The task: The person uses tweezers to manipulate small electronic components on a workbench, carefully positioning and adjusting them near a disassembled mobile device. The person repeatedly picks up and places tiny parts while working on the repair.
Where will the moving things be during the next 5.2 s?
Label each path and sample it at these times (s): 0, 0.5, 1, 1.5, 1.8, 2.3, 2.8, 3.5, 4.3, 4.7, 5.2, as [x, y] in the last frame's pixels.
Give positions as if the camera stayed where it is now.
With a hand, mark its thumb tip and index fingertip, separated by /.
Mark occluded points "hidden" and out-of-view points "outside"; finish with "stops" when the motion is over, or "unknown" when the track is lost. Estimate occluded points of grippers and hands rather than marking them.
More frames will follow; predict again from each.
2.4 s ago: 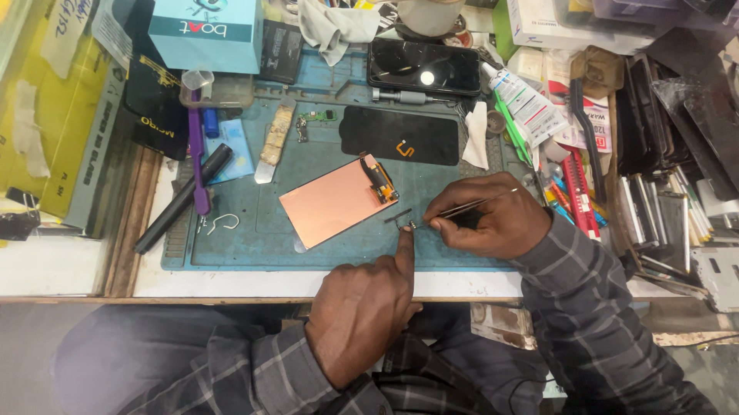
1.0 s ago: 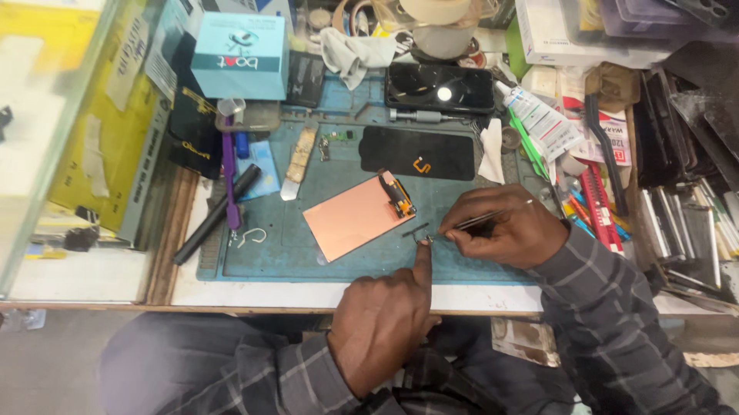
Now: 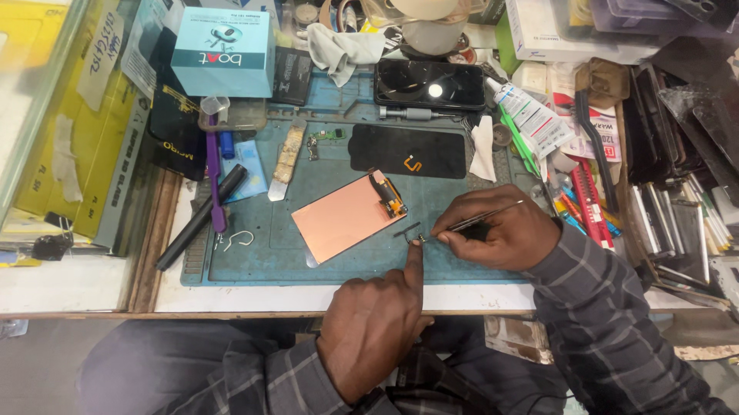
metal tweezers: [475, 220] [474, 222] [481, 218] [481, 229] [480, 223] [474, 228] [474, 229] [473, 231] [481, 228] [491, 230] [492, 229]
left hand: [430, 325]/[412, 248] [427, 323]/[412, 246] [426, 325]/[414, 243] [420, 304]/[402, 231] [426, 320]/[393, 224] [427, 319]/[392, 228] [424, 322]/[403, 237] [421, 326]/[400, 240] [420, 325]/[398, 243] [416, 281]/[406, 251] [405, 273]/[401, 265]
right hand: [446, 241]/[439, 232] [444, 241]/[437, 232] [442, 228]/[437, 215] [445, 230]/[436, 210] [442, 231]/[438, 218] [439, 238]/[437, 228] [441, 243]/[437, 226] [438, 245]/[437, 230] [442, 237]/[441, 226] [447, 247]/[446, 235] [456, 242]/[455, 238]

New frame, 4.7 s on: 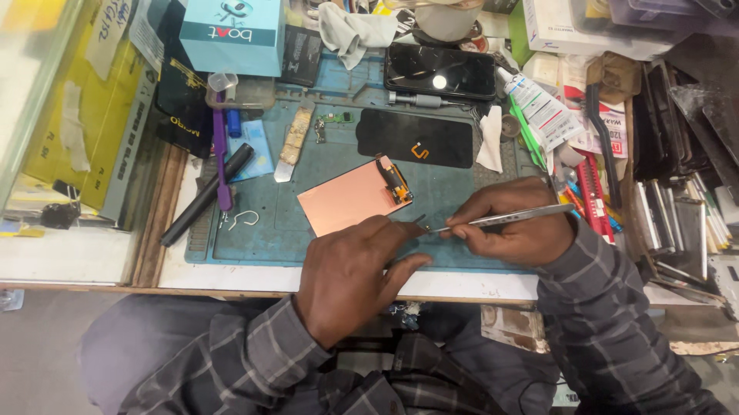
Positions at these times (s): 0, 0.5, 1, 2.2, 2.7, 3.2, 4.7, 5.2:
metal tweezers: [503, 218] [505, 216] [514, 197] [479, 186] [569, 144] [612, 151] [542, 177] [592, 132]
small white tissue: [490, 139] [490, 139] [490, 139] [490, 139] [490, 139] [490, 139] [502, 147] [553, 139]
left hand: [426, 265]/[416, 235] [415, 256]/[412, 248] [270, 177]/[275, 151] [426, 315]/[414, 229] [429, 312]/[413, 225] [432, 309]/[419, 224] [428, 309]/[416, 229] [427, 308]/[415, 230]
right hand: [458, 233]/[457, 221] [467, 228]/[466, 224] [471, 202]/[471, 197] [449, 203]/[449, 200] [523, 153]/[520, 149] [561, 144]/[560, 145] [505, 178]/[518, 167] [551, 134]/[572, 133]

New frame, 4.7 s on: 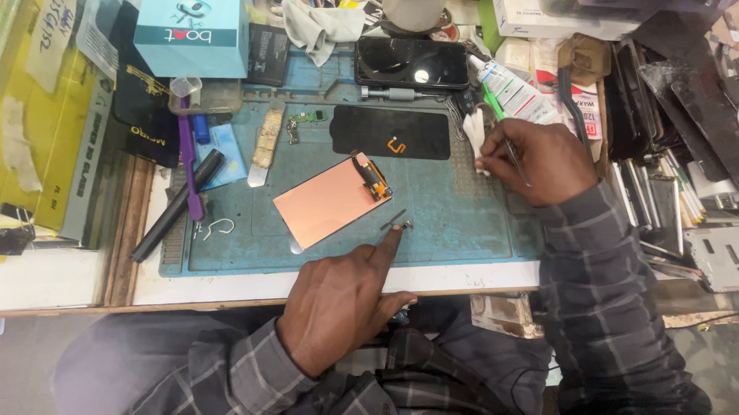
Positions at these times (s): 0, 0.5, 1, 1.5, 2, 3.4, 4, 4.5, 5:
metal tweezers: [516, 160] [561, 111] [521, 132] [528, 129] [511, 140] [465, 204] [476, 190] [476, 175] [550, 137]
small white tissue: [475, 133] [523, 121] [483, 120] stops
left hand: [410, 304]/[393, 223] [409, 304]/[391, 224] [409, 303]/[391, 225] [404, 303]/[389, 223] [405, 300]/[389, 223] [402, 265]/[398, 249] [382, 251]/[375, 249] outside [387, 304]/[387, 283]
right hand: [479, 163]/[492, 152] [521, 116]/[542, 113] [501, 122]/[500, 118] [498, 136]/[500, 130] [486, 156]/[488, 151] [445, 226]/[443, 221] [456, 206]/[450, 199] [458, 189]/[454, 180] [515, 151]/[521, 149]

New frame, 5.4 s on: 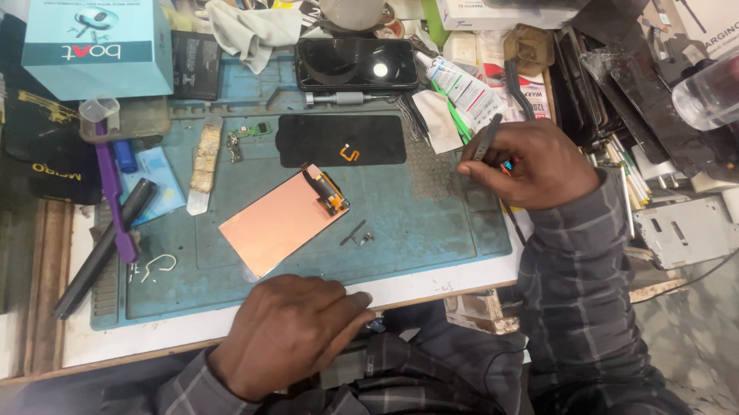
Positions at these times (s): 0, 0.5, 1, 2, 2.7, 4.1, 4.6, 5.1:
metal tweezers: [483, 143] [458, 146] [481, 118] [458, 126] [464, 125] [455, 143] [460, 142] [414, 194]
left hand: [367, 323]/[358, 304] [367, 321]/[359, 302] [366, 319]/[358, 299] [366, 319]/[357, 297] [363, 317]/[355, 296] [362, 317]/[351, 296] [362, 317]/[350, 298] [355, 287]/[349, 260]
right hand: [462, 172]/[470, 162] [450, 173]/[472, 168] [457, 142]/[466, 143] [437, 149]/[453, 143] [443, 148]/[455, 142] [441, 165]/[442, 153] [445, 158]/[451, 149] [400, 214]/[396, 210]

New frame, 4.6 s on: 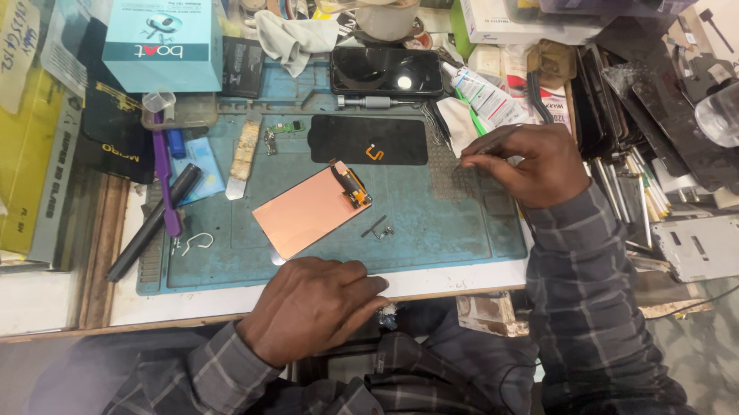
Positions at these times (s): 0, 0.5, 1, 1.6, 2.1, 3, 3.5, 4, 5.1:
metal tweezers: [485, 149] [438, 196] [435, 204] [450, 181] [469, 168] [486, 164] stops
left hand: [383, 308]/[372, 291] [379, 279]/[374, 254] [365, 263]/[357, 263] outside outside [247, 210]/[252, 201] [240, 198]/[235, 196] unknown
right hand: [470, 164]/[476, 156] [424, 215]/[420, 211] [422, 221]/[418, 210] [435, 193]/[430, 183] [451, 176]/[448, 173] [462, 171]/[459, 165] [463, 171]/[459, 163] [462, 169]/[456, 167] [456, 168]/[453, 167]

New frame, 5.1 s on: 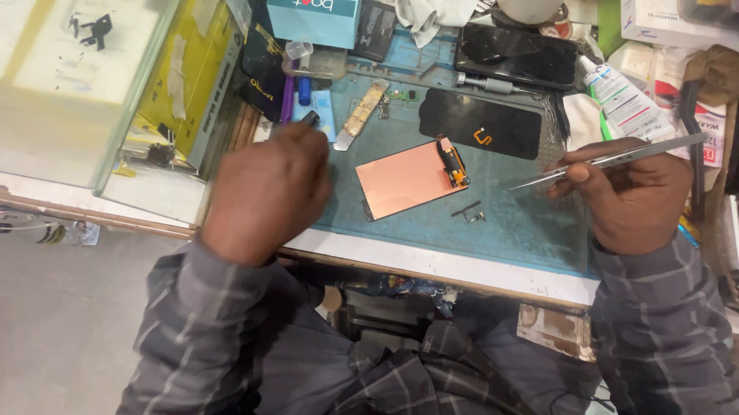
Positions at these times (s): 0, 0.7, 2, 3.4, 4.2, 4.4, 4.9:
metal tweezers: [607, 163] [604, 161] [601, 163] [600, 164] [602, 163] [609, 161] [580, 183]
left hand: [316, 160]/[306, 164] [304, 203]/[288, 208] [98, 152]/[11, 109] [155, 128]/[47, 61] [162, 136]/[81, 83] [174, 133]/[83, 60] [433, 228]/[432, 198]
right hand: [575, 164]/[570, 163] [570, 163]/[569, 161] [562, 168]/[562, 164] [564, 169]/[564, 159] [565, 169]/[564, 158] [568, 166]/[568, 155] [536, 191]/[542, 180]

